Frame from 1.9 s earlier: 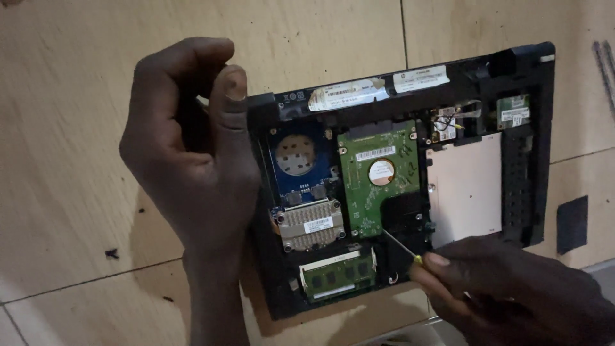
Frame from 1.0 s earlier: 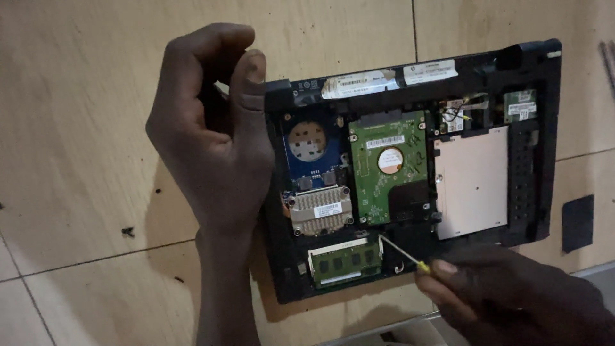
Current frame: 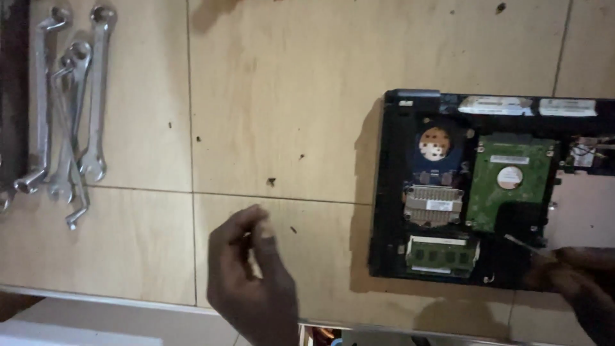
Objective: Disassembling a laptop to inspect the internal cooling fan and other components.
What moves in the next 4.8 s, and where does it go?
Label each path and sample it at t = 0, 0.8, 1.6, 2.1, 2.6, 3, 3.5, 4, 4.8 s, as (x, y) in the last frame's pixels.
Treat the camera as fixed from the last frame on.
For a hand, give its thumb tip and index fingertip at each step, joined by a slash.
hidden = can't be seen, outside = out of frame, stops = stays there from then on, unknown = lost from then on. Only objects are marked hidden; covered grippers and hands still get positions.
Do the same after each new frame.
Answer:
small yellow-handled screwdriver: (538, 252) (534, 258) (531, 262) (535, 265) (506, 319) (503, 309) (506, 302) (511, 312) (541, 294)
left hand: (260, 223)/(261, 211) (254, 206)/(261, 190) (268, 189)/(276, 191) (294, 157)/(299, 156) (426, 285)/(407, 284) (437, 268)/(442, 279) (450, 270)/(451, 280) (380, 286)/(376, 274) (271, 237)/(268, 234)
right hand: (554, 270)/(540, 260) (546, 263)/(547, 259) (545, 278)/(543, 252) (551, 277)/(542, 269) (539, 337)/(513, 313) (525, 326)/(505, 310) (530, 324)/(510, 282) (549, 338)/(514, 306) (537, 285)/(538, 294)

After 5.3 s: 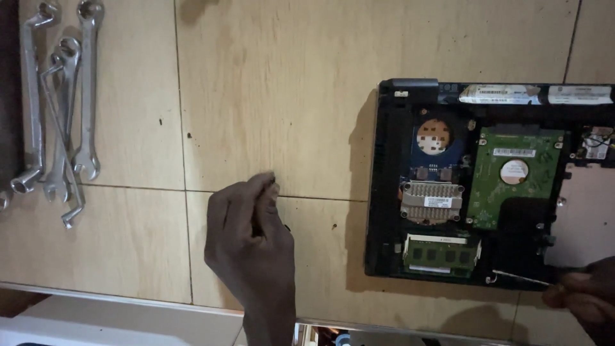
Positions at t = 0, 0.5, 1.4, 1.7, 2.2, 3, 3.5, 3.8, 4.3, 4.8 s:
small yellow-handled screwdriver: (553, 285) (561, 286) (596, 288) (601, 290) (593, 291) stops
left hand: (263, 183)/(267, 178) (270, 237)/(273, 233) (450, 235)/(452, 233) (442, 237)/(445, 232) (433, 239)/(439, 231) (452, 241)/(455, 236) (451, 236)/(452, 238) (458, 232)/(458, 232) (429, 244)/(455, 238) (454, 236)/(460, 229)

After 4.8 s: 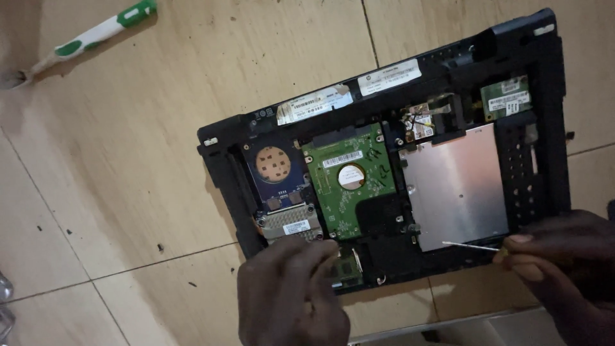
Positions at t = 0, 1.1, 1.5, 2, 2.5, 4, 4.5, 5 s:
small yellow-handled screwdriver: (502, 251) (508, 246) (511, 245) (506, 249) (503, 251) (507, 252) (545, 207) (563, 185)
left hand: (325, 254)/(333, 242) (337, 258)/(337, 251) (329, 260)/(339, 264) (325, 252)/(333, 243) (309, 258)/(326, 246) (332, 254)/(332, 251) (201, 293)/(197, 292) (215, 301)/(208, 301)
right hand: (522, 259)/(513, 243) (527, 254)/(515, 235) (529, 256)/(514, 253) (531, 265)/(513, 256) (527, 268)/(511, 251) (532, 261)/(517, 245) unknown

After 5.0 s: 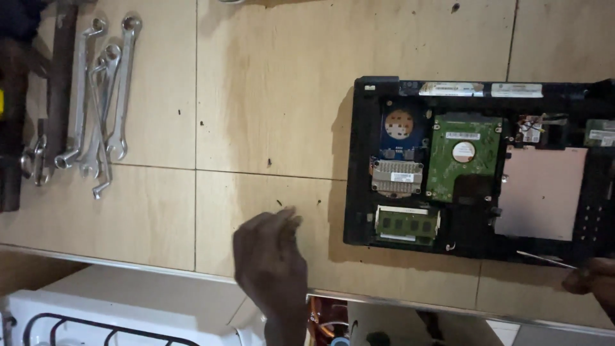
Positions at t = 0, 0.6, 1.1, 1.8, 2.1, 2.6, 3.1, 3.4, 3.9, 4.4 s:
small yellow-handled screwdriver: (577, 268) (598, 324) (538, 301) (463, 273) (488, 234) (467, 208) (464, 179) (474, 173) hidden hidden
left hand: (298, 215)/(294, 212) (348, 236)/(355, 238) (427, 263)/(441, 277) (405, 253)/(430, 280) (409, 253)/(438, 238) (364, 262)/(369, 236) (346, 252)/(348, 235) (349, 250)/(349, 237) (361, 270)/(365, 258) (430, 284)/(465, 281)
right hand: outside/(607, 258) (613, 291)/(605, 308) (455, 290)/(455, 278) (431, 263)/(424, 249) (456, 229)/(453, 230) (433, 201)/(434, 192) (430, 200)/(440, 193) (441, 197)/(453, 193) (561, 208)/(516, 214) (510, 324)/(477, 286)

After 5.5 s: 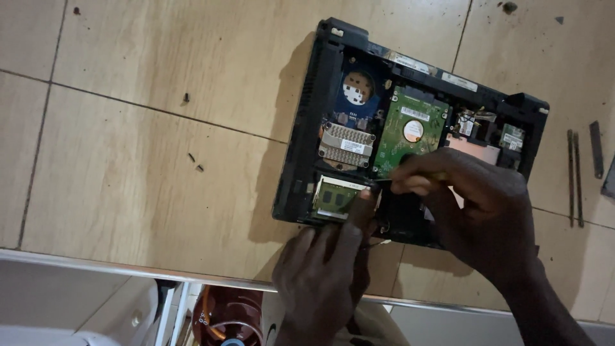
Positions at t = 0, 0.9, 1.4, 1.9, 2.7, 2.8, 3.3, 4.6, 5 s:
small yellow-handled screwdriver: (423, 178) (421, 180) (414, 180) (406, 181) (413, 181) (417, 179) (416, 174) hidden (408, 194)
right hand: (411, 177)/(397, 175) (392, 172)/(402, 175) (384, 179)/(411, 209) (409, 171)/(417, 191) (409, 186)/(414, 183) (406, 186)/(410, 180) (394, 186)/(408, 173) (415, 215)/(388, 199) (398, 194)/(391, 204)

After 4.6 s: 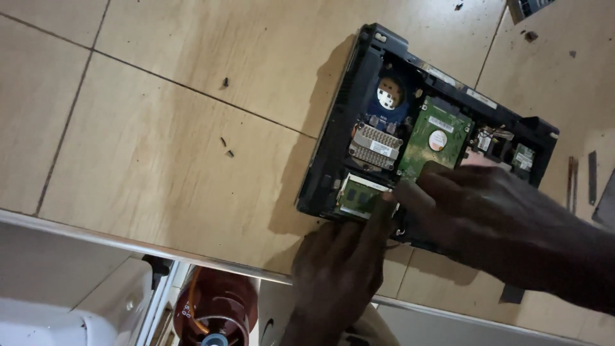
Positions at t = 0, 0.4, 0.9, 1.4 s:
small yellow-handled screwdriver: hidden (432, 194) (472, 186) (522, 216)
left hand: (380, 228)/(388, 194) (380, 227)/(388, 195) (397, 227)/(396, 198) (390, 236)/(394, 212)
right hand: (430, 217)/(407, 198) (422, 193)/(412, 202) (476, 195)/(462, 195) (535, 230)/(521, 225)

